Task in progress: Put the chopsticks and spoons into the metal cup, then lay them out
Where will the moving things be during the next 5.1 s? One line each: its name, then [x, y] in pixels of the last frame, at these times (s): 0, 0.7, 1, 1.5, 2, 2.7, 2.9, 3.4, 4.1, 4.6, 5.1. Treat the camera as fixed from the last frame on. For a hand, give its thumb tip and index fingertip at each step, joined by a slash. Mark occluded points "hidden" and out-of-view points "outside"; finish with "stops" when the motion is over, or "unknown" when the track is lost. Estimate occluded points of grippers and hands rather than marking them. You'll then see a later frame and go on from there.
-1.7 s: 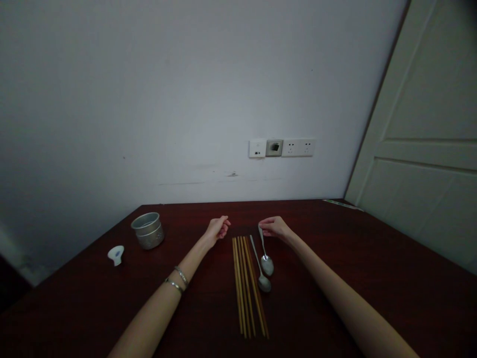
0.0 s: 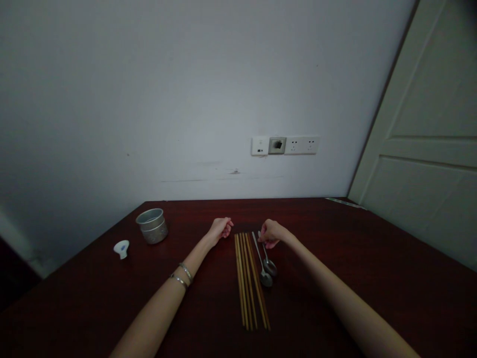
white ceramic spoon: [121, 249] [121, 249] [121, 249] [121, 249] [119, 253] [101, 218] [115, 184] [217, 205] [267, 226] [266, 231] [268, 233]
left hand: [230, 219]/[232, 225] [243, 203]/[244, 214] [221, 194]/[221, 206] [130, 222]/[126, 232] [132, 256]/[122, 273] [91, 224]/[87, 233] [100, 186]/[95, 197] [213, 180]/[203, 194] [262, 199]/[255, 212] [267, 205]/[257, 217] [260, 201]/[257, 215]
right hand: [257, 244]/[263, 240] [278, 223]/[279, 221] [278, 225]/[279, 222] [278, 228]/[278, 224] [279, 229]/[278, 226] [278, 227]/[279, 222] [278, 226]/[279, 222] [279, 225]/[279, 222] [280, 221]/[278, 218] [267, 219]/[265, 220] [268, 223]/[269, 225]

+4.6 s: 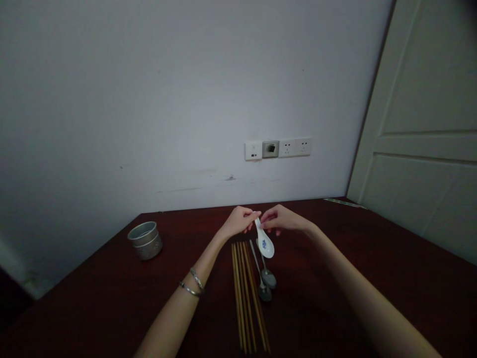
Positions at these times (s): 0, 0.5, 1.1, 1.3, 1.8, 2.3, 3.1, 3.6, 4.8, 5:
white ceramic spoon: [263, 240] [266, 241] [269, 251] stops
left hand: [261, 213]/[253, 226] [255, 209]/[253, 223] [220, 216]/[224, 223] [219, 217]/[223, 223] [220, 217]/[224, 225] [220, 218]/[225, 226] [225, 220]/[229, 229] [219, 196]/[219, 190] [147, 240]/[148, 220] [152, 237]/[150, 217]
right hand: [262, 227]/[261, 228] [264, 232]/[266, 234] [266, 243]/[268, 244] [267, 244]/[269, 245] [266, 245]/[269, 246] [266, 245]/[269, 247] [287, 223]/[291, 233] stops

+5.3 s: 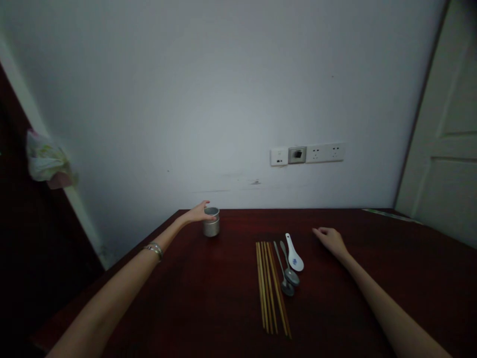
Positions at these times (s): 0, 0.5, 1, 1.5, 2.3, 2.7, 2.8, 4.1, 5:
metal cup: [212, 222] [266, 218] stops
bunch of wooden chopsticks: [263, 285] [263, 285] [263, 285] [263, 285] [263, 285] [263, 285] [263, 286] [269, 245] [271, 228]
left hand: [214, 218]/[210, 202] [268, 216]/[262, 197] [275, 220]/[268, 201] [271, 215]/[264, 197] [259, 247]/[254, 252] [260, 249]/[255, 251] [261, 249]/[255, 249] [266, 202]/[263, 206] [278, 194]/[274, 191]
right hand: [314, 229]/[319, 240] [314, 228]/[319, 238] [314, 227]/[321, 238] [314, 228]/[319, 238] [314, 229]/[319, 239] [314, 229]/[319, 239] [314, 229]/[318, 239] [305, 207]/[305, 215] [272, 210]/[266, 213]

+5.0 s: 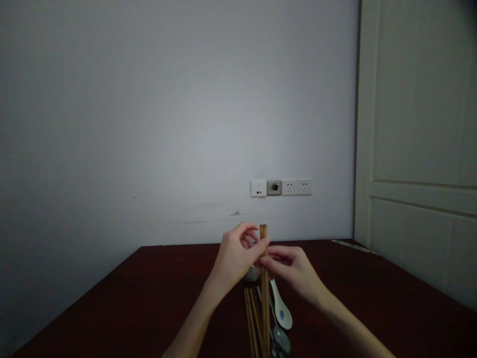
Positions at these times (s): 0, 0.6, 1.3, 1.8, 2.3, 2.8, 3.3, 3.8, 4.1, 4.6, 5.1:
bunch of wooden chopsticks: [265, 291] [269, 290] [270, 291] [270, 292] [271, 291] [267, 291] [267, 291] [269, 291] [268, 272] [247, 211] [245, 230]
left hand: [267, 240]/[262, 234] [274, 244]/[274, 244] [275, 246]/[274, 244] [274, 247]/[273, 246] [273, 247]/[273, 247] [271, 248]/[271, 252] [271, 247]/[268, 250] [268, 245]/[264, 252] [266, 229]/[261, 236] [246, 188]/[243, 191] [246, 206]/[245, 209]
right hand: [262, 261]/[254, 262] [265, 268]/[260, 273] [266, 269]/[259, 273] [265, 268]/[260, 275] [265, 266]/[261, 276] [263, 266]/[259, 277] [264, 264]/[257, 271] [263, 264]/[256, 268] [274, 252]/[263, 248] [305, 258]/[303, 261] [307, 260]/[304, 263]

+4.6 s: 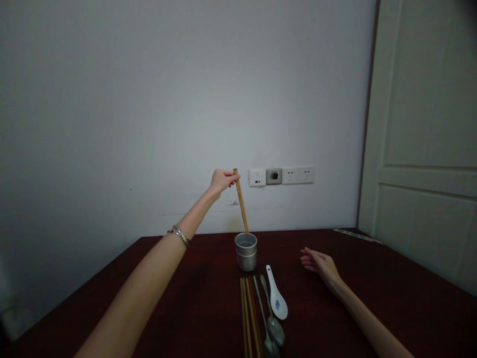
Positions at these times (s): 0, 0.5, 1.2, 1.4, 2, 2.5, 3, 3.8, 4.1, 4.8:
bunch of wooden chopsticks: [241, 201] [241, 221] [244, 230] [244, 230] [244, 230] [244, 230] [245, 229] [241, 233] stops
bunch of wooden chopsticks: [247, 325] [247, 325] [247, 325] [247, 325] [247, 325] [247, 325] [247, 325] [247, 325] [247, 325] [249, 346]
left hand: [241, 176]/[239, 180] [243, 196]/[241, 199] [245, 208]/[243, 212] [245, 210]/[243, 213] [244, 211]/[241, 214] [244, 214]/[242, 217] [246, 216]/[243, 219] [244, 280]/[239, 285] [244, 299]/[240, 308] [250, 298]/[243, 294]

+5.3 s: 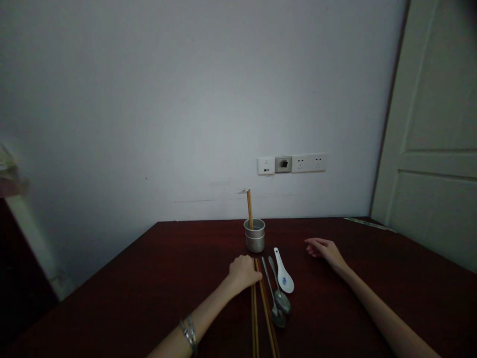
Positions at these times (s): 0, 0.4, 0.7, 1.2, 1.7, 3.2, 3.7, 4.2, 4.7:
bunch of wooden chopsticks: [254, 308] [252, 283] [261, 253] [268, 248] [264, 249] [262, 250] [263, 252] [262, 253] [259, 188]
left hand: [256, 275]/[252, 272] [254, 244]/[251, 248] [261, 220]/[257, 224] [271, 219]/[267, 219] [270, 215]/[270, 216] [266, 212]/[266, 216] [266, 213]/[266, 216] [257, 211]/[258, 209] [226, 223]/[229, 229]
right hand: [308, 241]/[305, 243] [296, 237]/[296, 240] [260, 243]/[255, 239] [263, 238]/[259, 245] [261, 247]/[254, 248] [263, 242]/[254, 240] [262, 236]/[256, 237] [263, 233]/[257, 237] [260, 181]/[259, 182]

